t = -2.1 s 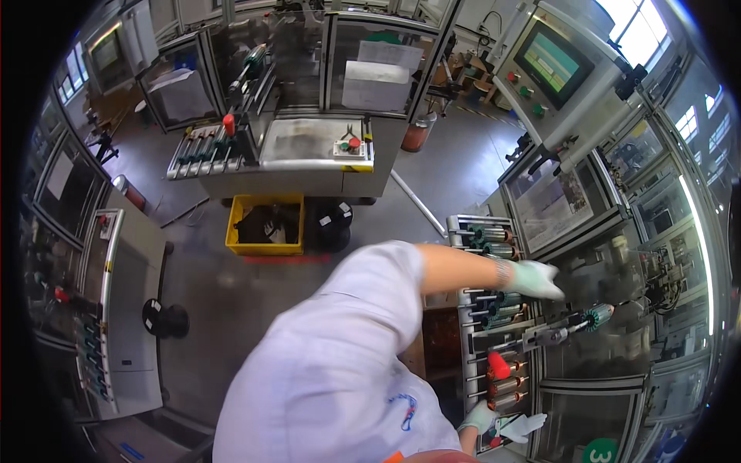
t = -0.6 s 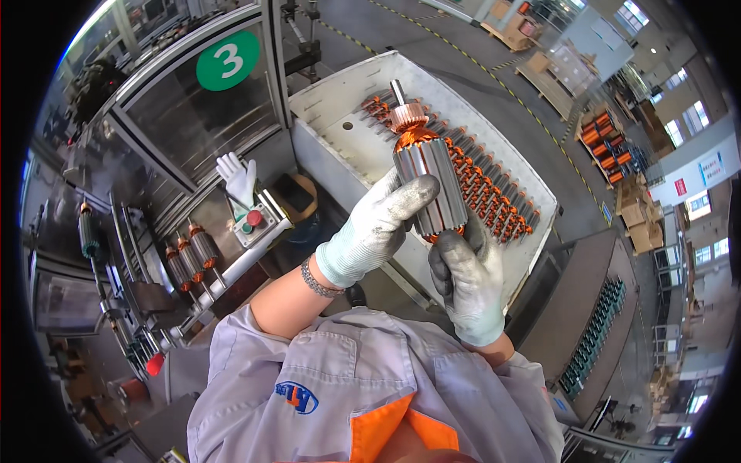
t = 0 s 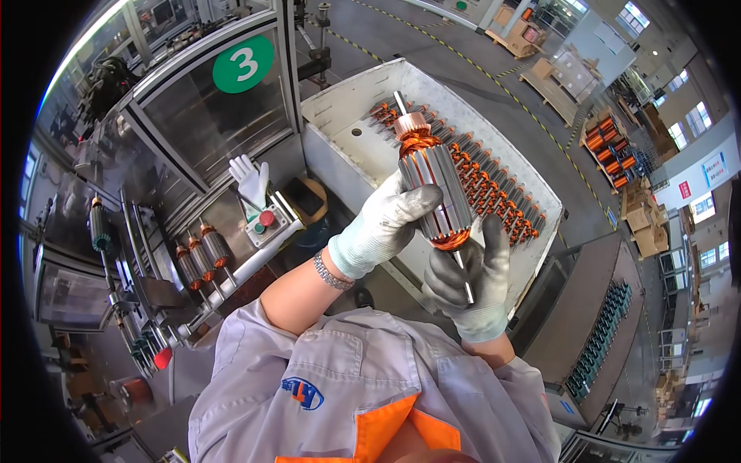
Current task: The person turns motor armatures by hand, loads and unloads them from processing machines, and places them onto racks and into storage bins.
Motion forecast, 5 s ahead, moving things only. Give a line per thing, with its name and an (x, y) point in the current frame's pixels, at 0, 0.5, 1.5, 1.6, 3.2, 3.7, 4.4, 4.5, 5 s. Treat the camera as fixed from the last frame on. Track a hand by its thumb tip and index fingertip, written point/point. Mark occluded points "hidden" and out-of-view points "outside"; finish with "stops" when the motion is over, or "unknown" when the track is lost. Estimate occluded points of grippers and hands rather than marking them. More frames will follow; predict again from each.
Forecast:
copper-wound armature: (434, 189) (424, 186) (327, 196) (304, 197) (415, 131) (435, 153) hidden hidden hidden
copper-wound armature: (215, 245) (215, 245) (215, 245) (215, 245) hidden (216, 235) (226, 183) (232, 161) (312, 130)
left hand: (426, 192)/(448, 165) (412, 176)/(437, 161) (287, 212)/(362, 155) (267, 212)/(340, 156) (242, 157)/(236, 145) (222, 244)/(213, 246) (218, 175)/(230, 165) (223, 150)/(238, 143) (311, 114)/(337, 104)
right hand: (494, 217)/(438, 238) (460, 223)/(409, 230) (383, 227)/(345, 301) (363, 225)/(323, 297) (400, 143)/(405, 146) (441, 155)/(432, 154) (290, 187)/(284, 175) (257, 203)/(262, 167) (340, 167)/(334, 168)

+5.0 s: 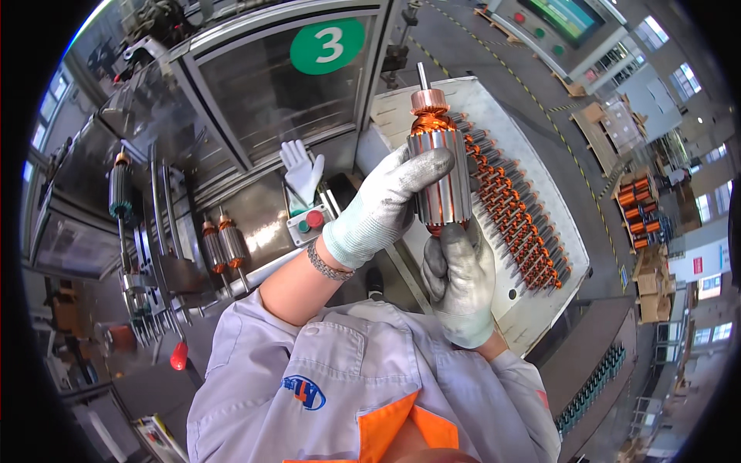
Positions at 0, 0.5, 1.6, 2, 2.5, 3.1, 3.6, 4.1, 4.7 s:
copper-wound armature: (439, 176) (478, 175) (476, 184) (484, 180) (472, 173) (464, 153) (478, 147) (466, 127) (447, 125)
left hand: (440, 154)/(456, 142) (464, 143)/(490, 144) (475, 166)/(491, 154) (450, 168)/(493, 156) (452, 181)/(490, 154) (488, 160)/(475, 124) (483, 130)/(490, 129) (470, 110)/(471, 112) (351, 151)/(353, 165)
right hand: (457, 225)/(438, 215) (510, 224)/(461, 218) (511, 224)/(447, 237) (514, 217)/(457, 240) (488, 219)/(482, 260) (474, 201)/(465, 182) (494, 164)/(449, 182) (454, 151)/(456, 156) (441, 118)/(440, 120)

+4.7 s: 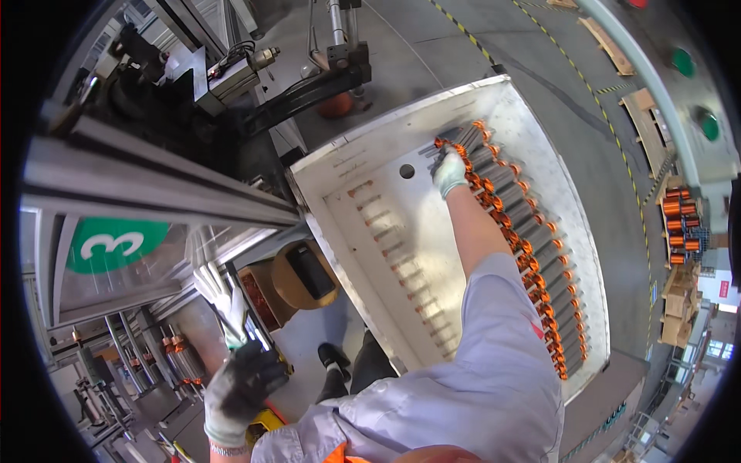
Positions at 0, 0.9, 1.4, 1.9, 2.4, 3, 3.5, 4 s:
copper-wound armature: (454, 154) (432, 133) hidden hidden hidden hidden hidden hidden
left hand: (229, 367)/(254, 345) (221, 404)/(236, 378) outside outside outside outside outside outside
right hand: (445, 142)/(444, 146) (402, 138)/(397, 141) (351, 344)/(350, 318) outside outside outside outside outside/(194, 462)

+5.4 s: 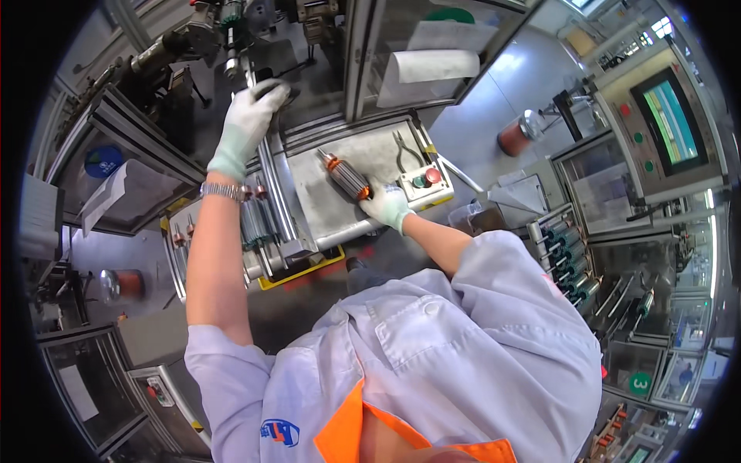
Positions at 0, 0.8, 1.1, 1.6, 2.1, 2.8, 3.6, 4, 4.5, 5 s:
copper-wound armature: (347, 177) (339, 188) (339, 197) (335, 194) (340, 194) (350, 183) (352, 182) (354, 181) (347, 199) (348, 172)
green unwound armature: (228, 236) (228, 236) (228, 236) (238, 228) (225, 286) (212, 202) (247, 93) (250, 92) (247, 100) (247, 100)
loading slide lever with red knob: (262, 100) (333, 279) (321, 303) stops
left hand: (287, 90)/(293, 91) (359, 253)/(357, 241) (240, 253)/(220, 251) (237, 234)/(238, 242) (235, 307)/(222, 260) (231, 216)/(204, 170) (261, 79)/(235, 88) (266, 85)/(236, 87) (264, 84)/(232, 90) (209, 265)/(198, 255)
right hand: (366, 200)/(370, 178) (377, 190)/(382, 172) (372, 196)/(378, 170) (374, 198)/(379, 172) (372, 197)/(376, 174) (370, 202)/(374, 180) (368, 202)/(373, 181) (369, 199)/(372, 176) (371, 197)/(375, 174) (356, 170)/(360, 161)

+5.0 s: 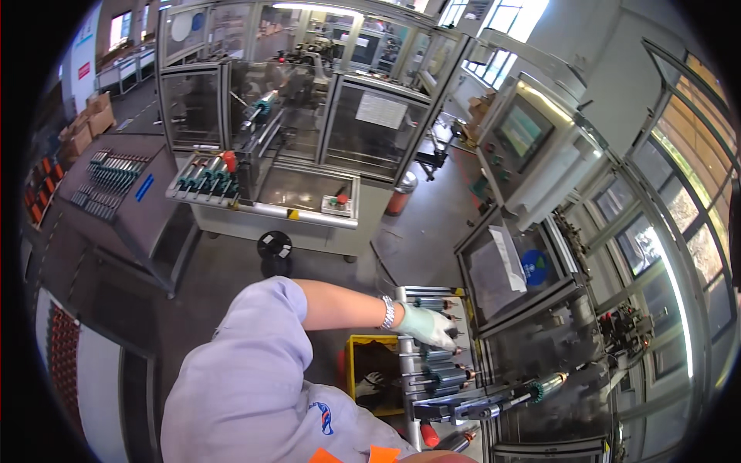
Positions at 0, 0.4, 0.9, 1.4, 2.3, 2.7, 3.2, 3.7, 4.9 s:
copper-wound armature: (459, 442) (452, 453) outside hidden hidden hidden hidden hidden hidden
left hand: (452, 349)/(450, 332) (283, 169)/(280, 155) (291, 159)/(295, 168) (313, 158)/(320, 156) (269, 152)/(280, 154) (256, 164)/(264, 174) (252, 130)/(263, 164) (248, 162)/(246, 167) (244, 153)/(245, 159)
right hand: (444, 444)/(450, 447) outside outside outside outside outside (346, 364)/(351, 365) (368, 231)/(374, 232) (358, 216)/(356, 222)

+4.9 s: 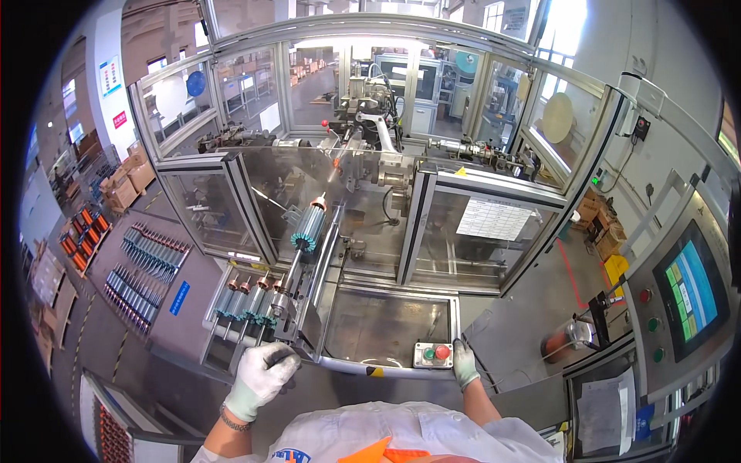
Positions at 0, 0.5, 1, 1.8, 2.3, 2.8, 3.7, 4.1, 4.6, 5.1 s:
copper-wound armature: (342, 152) (342, 152) (342, 152) (345, 150) (350, 299) (361, 328) stops
green unwound armature: (309, 226) (309, 226) (309, 226) (309, 226) (309, 203) (333, 155) (325, 155) stops
loading slide lever with red knob: (276, 362) (277, 366) (278, 367) (295, 369) (313, 327) (341, 225) (340, 229) (332, 275) (341, 350) (330, 384)
left hand: (294, 359)/(299, 364) (296, 365)/(292, 369) (301, 362)/(295, 366) (302, 353)/(299, 357) (317, 313)/(313, 315) (349, 217)/(346, 225) (345, 216)/(340, 218) (332, 276)/(333, 279) (311, 361)/(310, 362) (255, 314)/(234, 306)
right hand: (457, 342)/(453, 344) (458, 343)/(456, 345) (441, 301)/(442, 293) (344, 159)/(342, 165) (374, 326)/(375, 315) (381, 352)/(394, 337) (378, 355)/(393, 341) (377, 351)/(391, 334) stops

